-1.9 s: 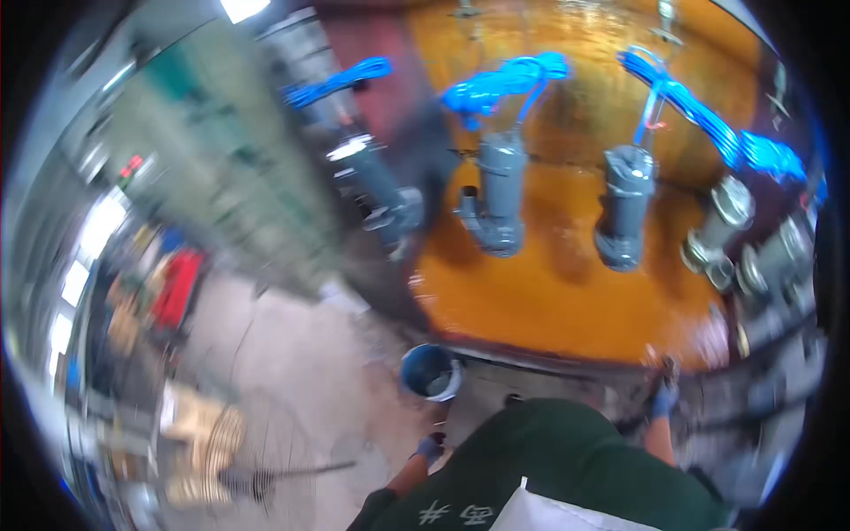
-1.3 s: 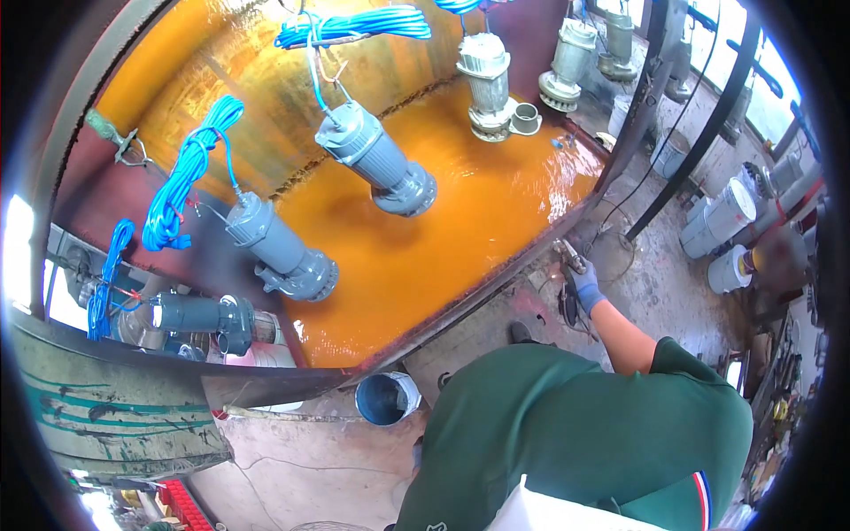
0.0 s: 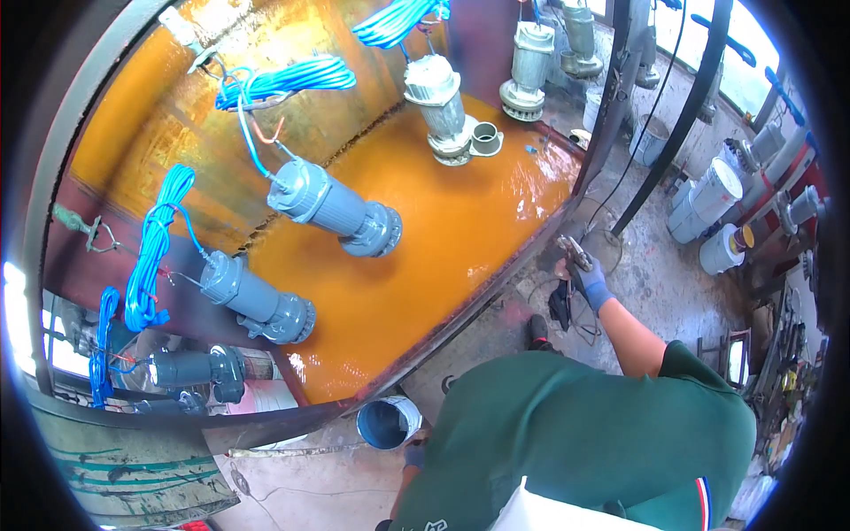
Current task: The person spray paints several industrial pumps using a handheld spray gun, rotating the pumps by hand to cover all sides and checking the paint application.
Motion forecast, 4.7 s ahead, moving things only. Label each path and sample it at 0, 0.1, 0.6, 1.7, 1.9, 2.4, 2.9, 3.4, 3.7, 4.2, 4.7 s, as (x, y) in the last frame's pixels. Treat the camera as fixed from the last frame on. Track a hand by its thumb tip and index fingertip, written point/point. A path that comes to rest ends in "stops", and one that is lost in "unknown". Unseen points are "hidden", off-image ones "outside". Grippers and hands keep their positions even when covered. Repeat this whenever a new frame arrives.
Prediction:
metal spray gun: (575, 254) (575, 247) (588, 228) (551, 212) (559, 203) stops
left hand: (429, 437)/(425, 441) (423, 432)/(417, 434) (442, 368)/(434, 367) (295, 506)/(284, 518) (244, 528)/outside outside (180, 526)/outside stops
right hand: (564, 261)/(566, 256) (566, 255)/(567, 253) (579, 234)/(579, 234) (554, 220)/(548, 210) (556, 206)/(552, 193) (556, 208)/(551, 194) (556, 212)/(553, 201) (553, 213)/(550, 203) stops

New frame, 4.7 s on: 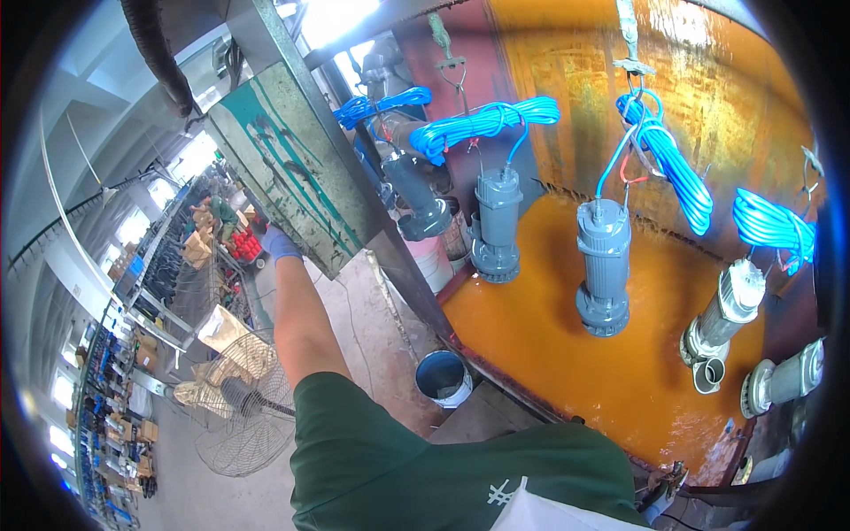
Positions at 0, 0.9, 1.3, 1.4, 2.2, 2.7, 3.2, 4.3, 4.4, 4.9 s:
metal spray gun: (673, 478) (661, 471) (655, 477) (653, 477) (694, 474) (694, 467) (694, 468) (672, 461) (680, 455) (668, 441)
silver pump with blue cable: (720, 319) (720, 319) (720, 319) (720, 319) (722, 330) (700, 306) (706, 293) (678, 291) (676, 292) (673, 277)
left hand: (271, 218)/(255, 213) (283, 235)/(273, 228) (391, 306)/(386, 296) (424, 339)/(421, 329) (665, 387)/(690, 367) (709, 271)/(704, 231) (726, 244)/(714, 227) (726, 226)/(724, 234) (723, 228)/(720, 236) (700, 230)/(698, 215)
right hand: (666, 474)/(672, 467) (649, 473)/(656, 470) (647, 475)/(649, 476) (646, 476)/(649, 478) (683, 482)/(692, 478) (684, 476)/(684, 477) (688, 475)/(687, 479) (670, 467)/(667, 469) (673, 462)/(669, 464) (663, 448)/(663, 451)

